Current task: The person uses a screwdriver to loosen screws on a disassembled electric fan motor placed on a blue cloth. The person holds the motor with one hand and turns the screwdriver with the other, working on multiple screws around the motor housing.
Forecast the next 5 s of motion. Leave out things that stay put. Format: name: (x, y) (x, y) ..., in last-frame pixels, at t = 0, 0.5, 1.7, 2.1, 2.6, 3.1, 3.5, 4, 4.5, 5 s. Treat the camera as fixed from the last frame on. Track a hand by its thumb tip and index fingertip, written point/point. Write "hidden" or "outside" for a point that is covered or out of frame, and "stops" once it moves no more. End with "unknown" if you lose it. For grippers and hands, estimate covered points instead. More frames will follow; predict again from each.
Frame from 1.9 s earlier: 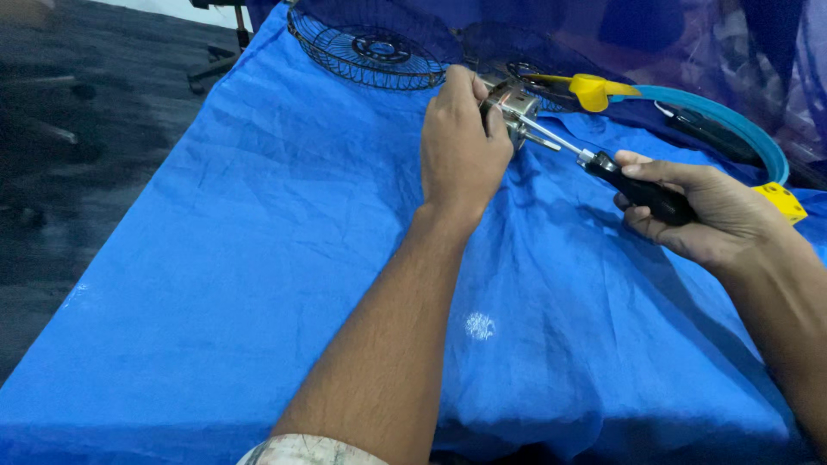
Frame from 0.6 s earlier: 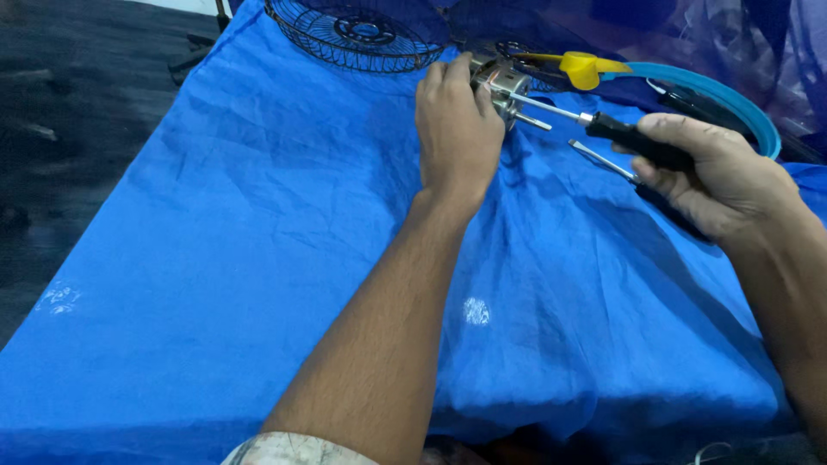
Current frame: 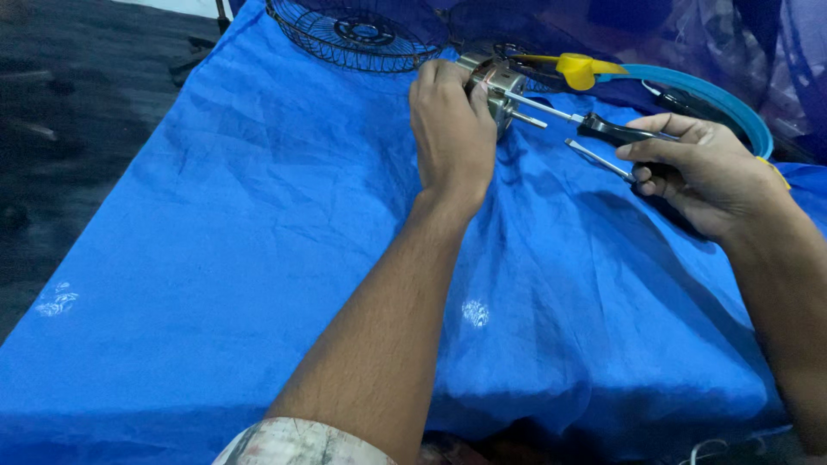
left hand: (482, 83)/(472, 79) (478, 86)/(463, 61) (476, 83)/(466, 68) (476, 81)/(464, 69) (480, 86)/(471, 76) stops
right hand: (627, 149)/(626, 133) (622, 165)/(617, 153) (614, 155)/(620, 139) (612, 159)/(621, 148) (611, 165)/(621, 162) (631, 144)/(628, 163) (638, 136)/(630, 156) (619, 158)/(612, 150) (614, 161)/(624, 138) (638, 141)/(628, 154)

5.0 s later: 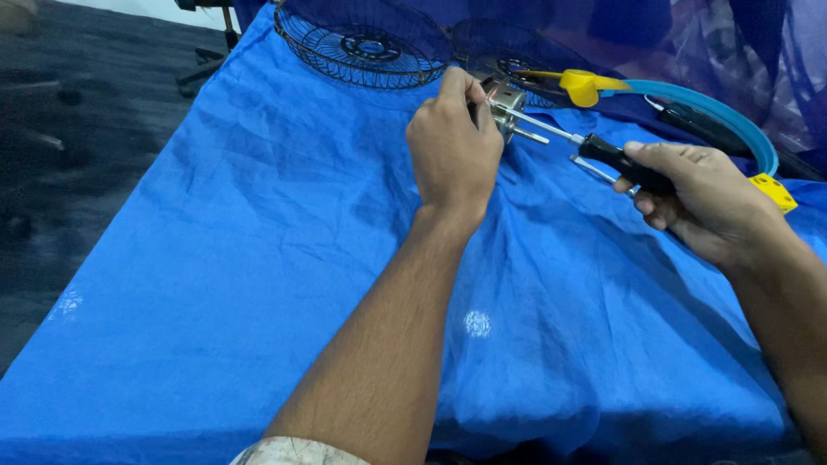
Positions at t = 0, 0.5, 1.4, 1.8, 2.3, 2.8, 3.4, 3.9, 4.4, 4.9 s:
black-handled screwdriver: (593, 147) (590, 153) (592, 150) (591, 142) (591, 147) (589, 146) (587, 147) (587, 147) (588, 142) (587, 131)
left hand: (483, 99)/(474, 96) (484, 99)/(474, 96) (484, 97)/(479, 97) (478, 103)/(483, 99) (483, 95)/(480, 97) (481, 89)/(473, 91) (477, 96)/(476, 97) (483, 92)/(471, 94) (489, 96)/(463, 93) (480, 92)/(458, 85)
right hand: (642, 156)/(632, 169) (630, 151)/(619, 171) (629, 167)/(614, 157) (646, 151)/(633, 151) (626, 172)/(625, 151) (631, 176)/(628, 171) (625, 177)/(627, 157) (620, 176)/(625, 168) (644, 144)/(625, 155) (642, 133)/(626, 139)

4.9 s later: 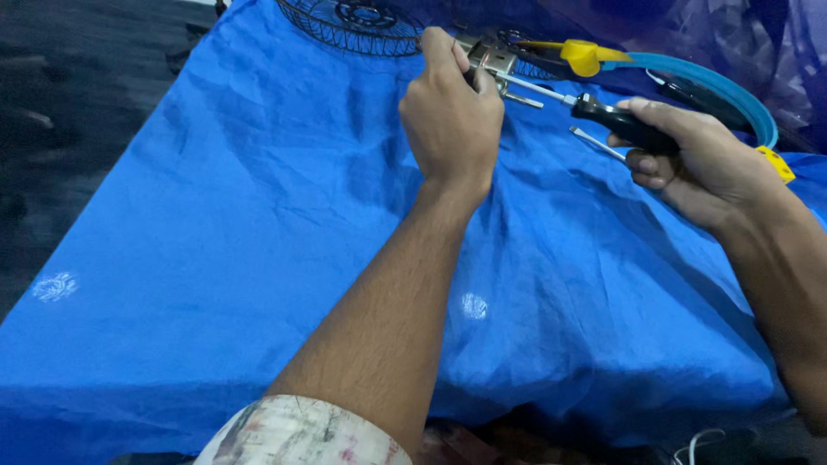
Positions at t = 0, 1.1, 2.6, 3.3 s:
black-handled screwdriver: (587, 107) (588, 109) (612, 99) (601, 103)
left hand: (478, 65)/(455, 57) (477, 71)/(467, 65) (493, 69)/(471, 75) (489, 75)/(457, 69)
right hand: (643, 109)/(627, 115) (627, 127)/(637, 112) (674, 89)/(706, 79) (670, 106)/(675, 102)

